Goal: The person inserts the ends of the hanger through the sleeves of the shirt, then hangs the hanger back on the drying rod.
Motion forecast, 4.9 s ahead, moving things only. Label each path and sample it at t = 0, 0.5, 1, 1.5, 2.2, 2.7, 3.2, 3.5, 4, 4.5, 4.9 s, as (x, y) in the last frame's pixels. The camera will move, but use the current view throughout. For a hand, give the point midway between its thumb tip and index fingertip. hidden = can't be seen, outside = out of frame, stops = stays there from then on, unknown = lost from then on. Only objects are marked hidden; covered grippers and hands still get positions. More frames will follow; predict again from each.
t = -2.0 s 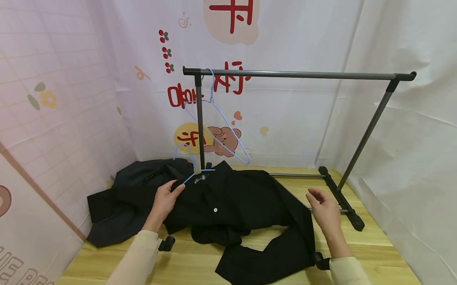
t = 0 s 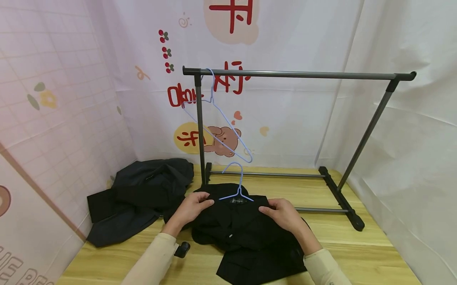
black button-up shirt: (241, 231) (244, 228) (250, 212) (252, 208) (252, 204) (254, 204) (255, 202) (258, 201) (268, 200) (270, 207) (271, 206)
light blue hanger: (240, 191) (252, 188) (283, 173) (296, 169) (299, 167) (300, 166) (302, 166) (310, 165) (327, 166) (343, 165) (346, 167)
left hand: (212, 203) (209, 200) (190, 197) (175, 199) (186, 186) (238, 276) (236, 283) (238, 284) (228, 258) (195, 233) (197, 211)
right hand: (262, 212) (273, 210) (298, 203) (309, 198) (310, 196) (309, 197) (312, 197) (317, 197) (333, 199) (346, 197) (348, 199)

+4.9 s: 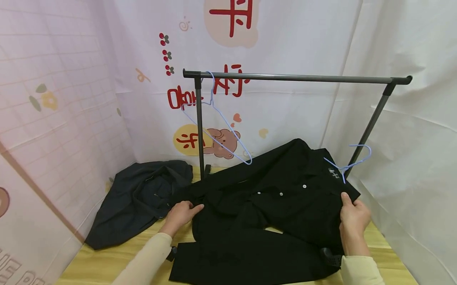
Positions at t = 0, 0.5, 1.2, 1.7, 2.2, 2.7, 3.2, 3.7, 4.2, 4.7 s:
light blue hanger: (344, 169) (346, 169) (359, 175) (350, 175) (349, 174) (351, 175) (352, 176) stops
left hand: (197, 213) (197, 228) (168, 204) (178, 223) (188, 236) (176, 202) (173, 225) (185, 219) (170, 236) (195, 230)
right hand: (346, 201) (348, 202) (363, 206) (354, 204) (352, 203) (354, 203) stops

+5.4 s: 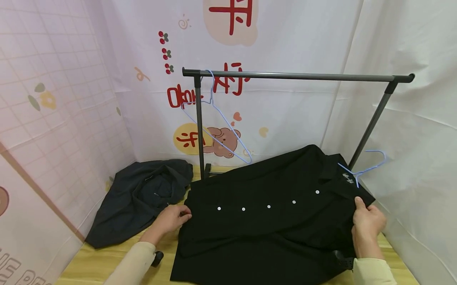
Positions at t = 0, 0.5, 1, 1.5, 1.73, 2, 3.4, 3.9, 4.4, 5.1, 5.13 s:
black button-up shirt: (271, 213) (271, 213) (270, 214) (272, 214) (278, 213) (291, 212) (334, 191) (334, 197) stops
light blue hanger: (358, 174) (354, 173) (350, 171) (351, 166) (360, 163) (372, 158) (388, 96) (379, 106) stops
left hand: (190, 218) (192, 174) (203, 149) (203, 149) (203, 149) (203, 150) (202, 149) (203, 150) (203, 150) (201, 157) (200, 158)
right hand: (360, 205) (356, 204) (357, 205) (362, 200) (370, 198) (383, 192) (410, 121) (397, 131) (379, 117) (303, 157) (298, 160)

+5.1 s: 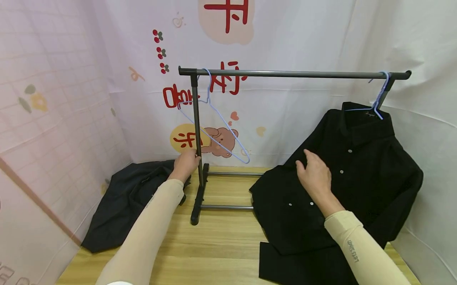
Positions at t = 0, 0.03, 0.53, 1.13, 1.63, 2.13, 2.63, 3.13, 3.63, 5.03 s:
dark gray shirt: (131, 201) (131, 201) (131, 201) (144, 197) (142, 198) (144, 199) (145, 203) (144, 203) (148, 196) (172, 212)
left hand: (198, 157) (198, 158) (159, 172) (140, 196) (137, 202) (135, 205) (130, 206) (146, 206) (143, 204) (176, 198)
right hand: (302, 155) (297, 158) (229, 192) (193, 212) (196, 211) (201, 210) unknown

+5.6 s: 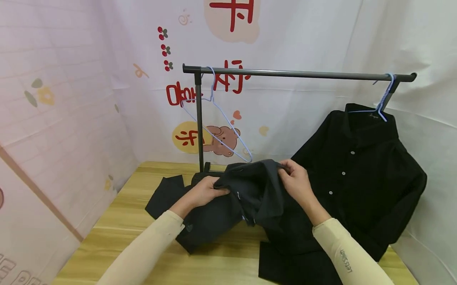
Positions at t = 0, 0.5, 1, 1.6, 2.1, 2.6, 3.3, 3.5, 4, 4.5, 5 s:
dark gray shirt: (228, 204) (232, 213) (232, 213) (232, 214) (234, 210) stops
left hand: (229, 192) (229, 189) (231, 186) (225, 200) (223, 188) (222, 177) unknown
right hand: (277, 169) (275, 191) (265, 184) (265, 197) (279, 190) (262, 194) (270, 179) (264, 186) (260, 193) (267, 198) (271, 195)

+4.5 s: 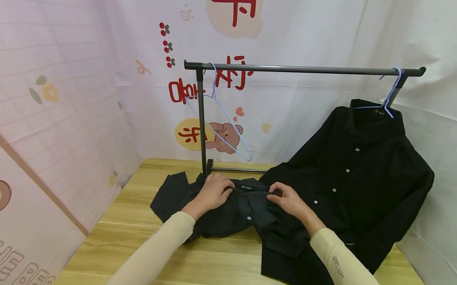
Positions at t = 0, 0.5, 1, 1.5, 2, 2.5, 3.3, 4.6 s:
left hand: (234, 191) (233, 181) (237, 183) (235, 181) (233, 181) (231, 178) (226, 192) (229, 191)
right hand: (270, 196) (274, 192) (266, 192) (261, 189) (261, 197) (275, 182) (267, 189) (225, 115)

